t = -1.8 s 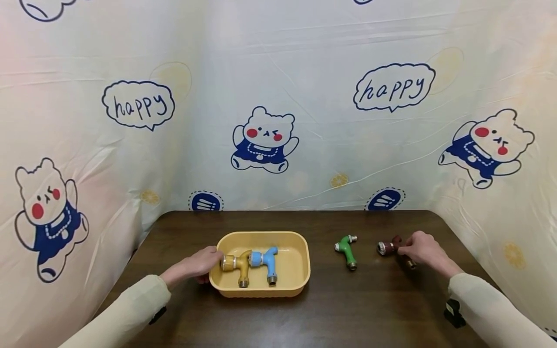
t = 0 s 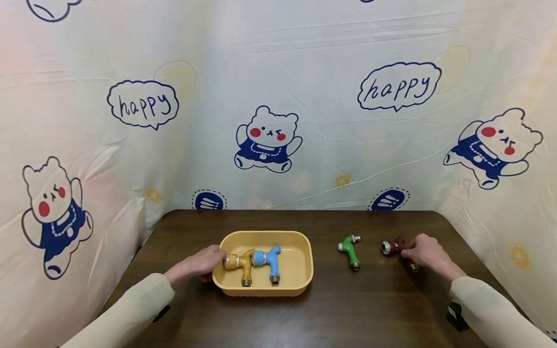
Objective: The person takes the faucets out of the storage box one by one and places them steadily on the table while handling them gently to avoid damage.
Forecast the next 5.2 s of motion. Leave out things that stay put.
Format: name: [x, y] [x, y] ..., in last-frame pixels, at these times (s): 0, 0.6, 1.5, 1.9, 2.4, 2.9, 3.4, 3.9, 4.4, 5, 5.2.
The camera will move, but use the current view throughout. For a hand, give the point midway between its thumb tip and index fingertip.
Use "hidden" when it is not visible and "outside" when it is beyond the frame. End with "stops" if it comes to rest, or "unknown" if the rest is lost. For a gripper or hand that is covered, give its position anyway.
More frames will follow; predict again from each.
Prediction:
right hand: [399, 258] [401, 257] [392, 248] [386, 246] [380, 244] [374, 244] [366, 243] [358, 243] [353, 243] [345, 241] [342, 241]

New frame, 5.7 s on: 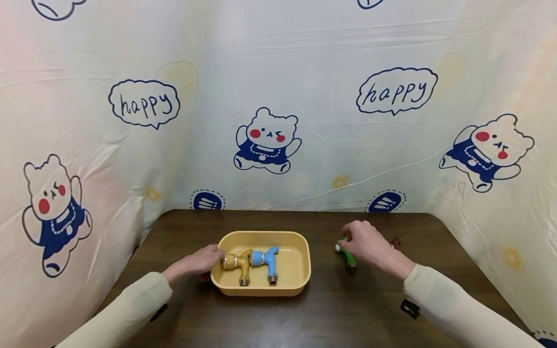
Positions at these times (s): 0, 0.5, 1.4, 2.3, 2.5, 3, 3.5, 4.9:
right hand: [332, 241] [325, 241] [309, 240] [295, 243] [294, 243] [289, 243] [286, 246] [273, 252]

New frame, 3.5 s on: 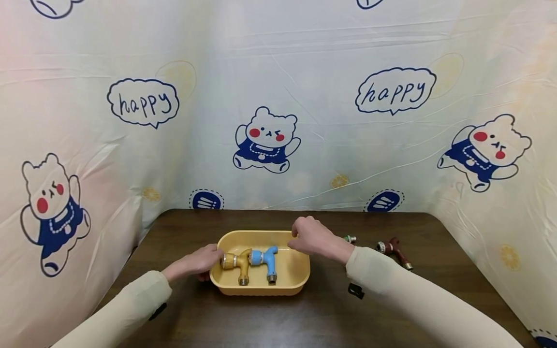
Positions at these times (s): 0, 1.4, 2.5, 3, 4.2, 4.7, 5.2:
right hand: [285, 246] [272, 251] [265, 260] [264, 263] [270, 260] [270, 263] [271, 266]

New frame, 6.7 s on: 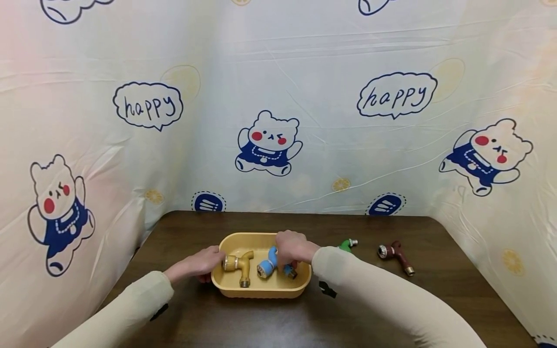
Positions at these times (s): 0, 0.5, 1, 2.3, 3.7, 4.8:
blue faucet: [276, 262] [277, 260] [277, 258] [283, 253] [295, 256] [308, 259]
right hand: [273, 265] [275, 262] [277, 261] [283, 257] [297, 262] [309, 267]

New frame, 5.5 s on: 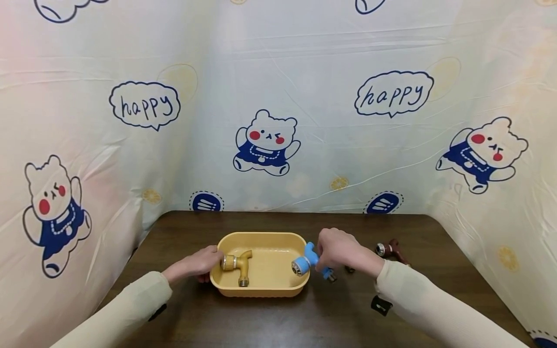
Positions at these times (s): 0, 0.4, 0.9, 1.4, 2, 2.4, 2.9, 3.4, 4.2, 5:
blue faucet: [313, 261] [318, 263] [325, 268] [333, 272] [338, 278] [341, 282] [344, 287] [349, 292] [355, 296] [359, 297]
right hand: [314, 267] [317, 270] [324, 276] [331, 280] [337, 286] [340, 289] [345, 296] [351, 301] [355, 305] [361, 308]

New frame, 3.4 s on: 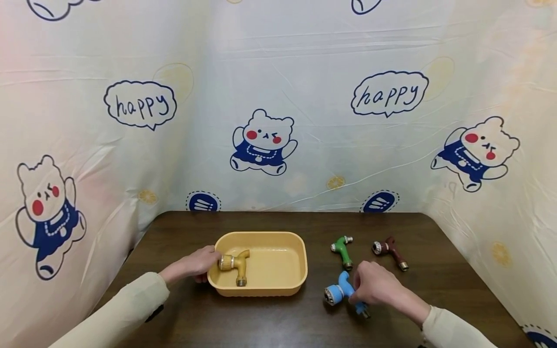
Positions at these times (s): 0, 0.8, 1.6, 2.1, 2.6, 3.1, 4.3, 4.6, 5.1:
blue faucet: [346, 290] [352, 294] [356, 295] stops
right hand: [348, 299] [352, 303] [358, 306] [356, 310] [356, 309] [358, 310] [358, 310] [359, 310] [360, 305]

